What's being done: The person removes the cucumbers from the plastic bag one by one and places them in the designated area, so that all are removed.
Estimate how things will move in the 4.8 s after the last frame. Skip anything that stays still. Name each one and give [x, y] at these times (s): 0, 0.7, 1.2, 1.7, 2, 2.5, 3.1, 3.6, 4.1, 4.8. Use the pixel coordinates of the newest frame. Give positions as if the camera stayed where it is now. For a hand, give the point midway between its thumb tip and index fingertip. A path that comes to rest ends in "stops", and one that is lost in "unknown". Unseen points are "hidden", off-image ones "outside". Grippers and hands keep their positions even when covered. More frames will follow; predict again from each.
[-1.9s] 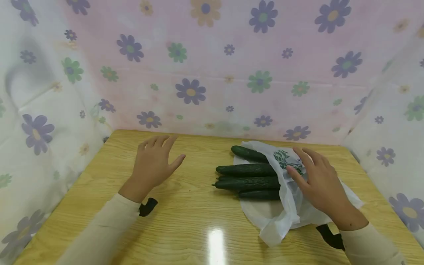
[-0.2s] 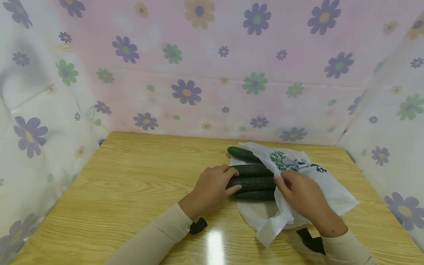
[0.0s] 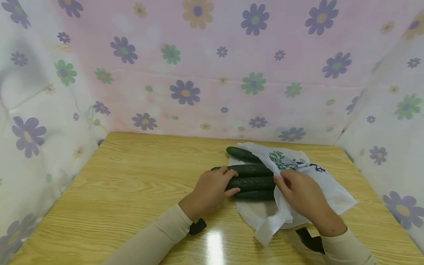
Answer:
bumpy green cucumber: [254, 183] [253, 183] [253, 185] [252, 185] [252, 185] [252, 184] [252, 184] [251, 185] [249, 187] [242, 184]
left hand: [243, 185] [242, 186] [240, 187] [234, 189] [236, 189] [239, 188] [234, 186] [233, 187] [231, 194] [224, 187]

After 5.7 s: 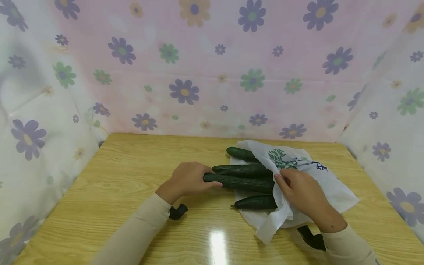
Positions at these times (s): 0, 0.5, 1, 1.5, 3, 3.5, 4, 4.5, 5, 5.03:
bumpy green cucumber: [237, 183] [222, 178] [210, 175] [191, 168] [163, 154] [157, 148] [156, 148] [157, 152] [152, 155] [152, 155]
left hand: [220, 186] [200, 184] [185, 181] [171, 171] [147, 159] [144, 150] [146, 151] [148, 152] [153, 153] [153, 153]

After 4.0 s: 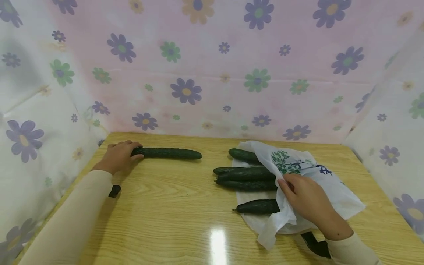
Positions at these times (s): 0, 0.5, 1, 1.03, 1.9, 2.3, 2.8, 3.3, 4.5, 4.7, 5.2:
left hand: [146, 152] [149, 152] [153, 154] [154, 154] [190, 152] [207, 155] [227, 160] [242, 167] [253, 177] [252, 176] [251, 173]

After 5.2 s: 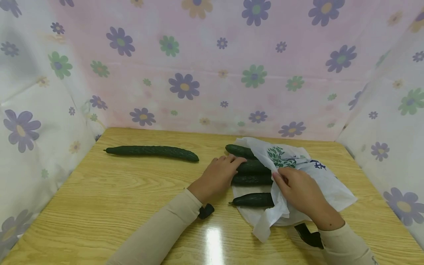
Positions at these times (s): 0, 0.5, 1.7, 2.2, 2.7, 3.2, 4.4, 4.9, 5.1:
thick green cucumber: [250, 169] [250, 169] [249, 166] [249, 169] [250, 170] [250, 169] [233, 164] [214, 164] [200, 164]
left hand: [247, 167] [247, 169] [242, 165] [242, 167] [245, 172] [244, 170] [220, 166] [201, 166] [188, 167]

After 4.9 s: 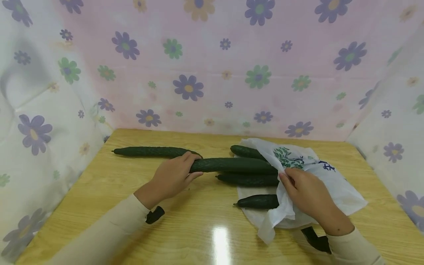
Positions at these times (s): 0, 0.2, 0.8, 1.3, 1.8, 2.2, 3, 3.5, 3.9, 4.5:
thick green cucumber: [217, 165] [204, 165] [178, 166] [163, 170] [152, 169] [153, 165] [154, 162] stops
left hand: [205, 167] [192, 168] [167, 169] [152, 172] [142, 172] [140, 166] [142, 163] [141, 162] [141, 161] [165, 156]

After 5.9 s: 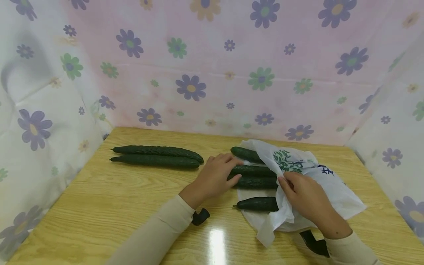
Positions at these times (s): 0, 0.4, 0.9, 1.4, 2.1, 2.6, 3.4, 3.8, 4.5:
left hand: [247, 172] [251, 182] [250, 185] [250, 186] [247, 186] [248, 189] [249, 189] [248, 186] [241, 180]

